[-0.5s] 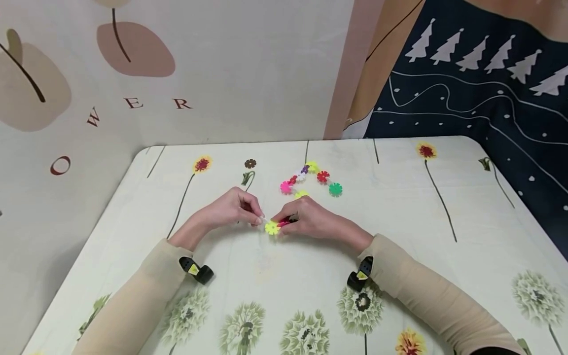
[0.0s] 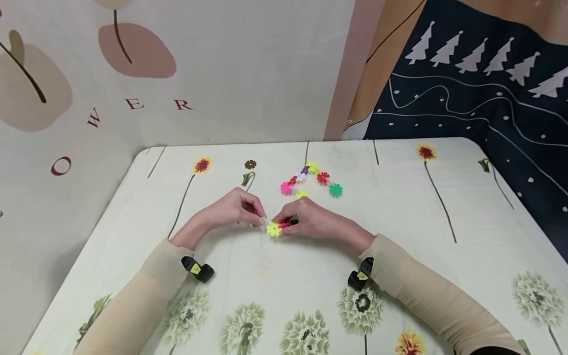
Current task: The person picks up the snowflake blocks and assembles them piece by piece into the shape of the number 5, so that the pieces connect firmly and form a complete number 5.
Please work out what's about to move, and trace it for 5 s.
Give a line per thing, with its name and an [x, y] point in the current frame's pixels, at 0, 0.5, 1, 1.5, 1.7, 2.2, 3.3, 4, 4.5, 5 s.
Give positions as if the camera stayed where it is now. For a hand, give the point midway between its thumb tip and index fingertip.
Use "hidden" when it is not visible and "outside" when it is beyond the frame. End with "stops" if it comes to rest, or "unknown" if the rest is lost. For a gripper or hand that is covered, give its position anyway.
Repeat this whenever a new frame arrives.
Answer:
multicolored snowflake block chain: [301, 194] [304, 194] [307, 194] [309, 190] [309, 188] [309, 189] [313, 187] stops
brown snowflake block: [250, 165] [250, 165] [250, 165] [250, 165] [250, 165] [252, 165] [259, 194] [280, 214] [284, 217] [287, 219]
left hand: [255, 223] [258, 222] [255, 212] [241, 168] [241, 163] [243, 166] [249, 192] [271, 212] [274, 214] [277, 215]
right hand: [268, 232] [267, 232] [265, 228] [275, 227] [278, 229] [279, 230] [288, 226] [292, 222] stops

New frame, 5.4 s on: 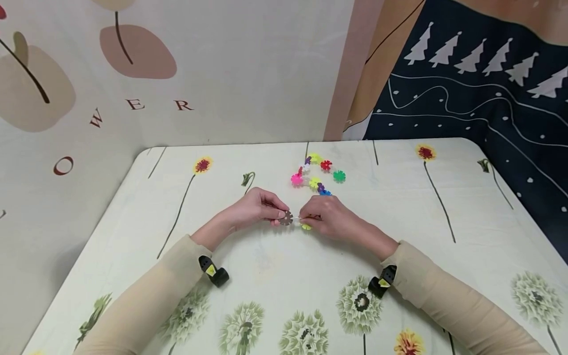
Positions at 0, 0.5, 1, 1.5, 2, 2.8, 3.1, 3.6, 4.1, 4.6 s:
multicolored snowflake block chain: [314, 182] [317, 185] [316, 187] [318, 188] [318, 189] [311, 190] [304, 189] [298, 187] stops
brown snowflake block: [287, 218] [289, 222] [286, 224] [295, 231] [296, 234] [296, 235] [290, 235] [280, 232] stops
left hand: [278, 215] [280, 219] [271, 204] [276, 179] [292, 160] [283, 170] [274, 169] [265, 168] [265, 159] [270, 159]
right hand: [293, 222] [294, 225] [292, 229] [300, 233] [303, 234] [304, 234] [297, 233] [290, 227] [309, 214] [306, 213]

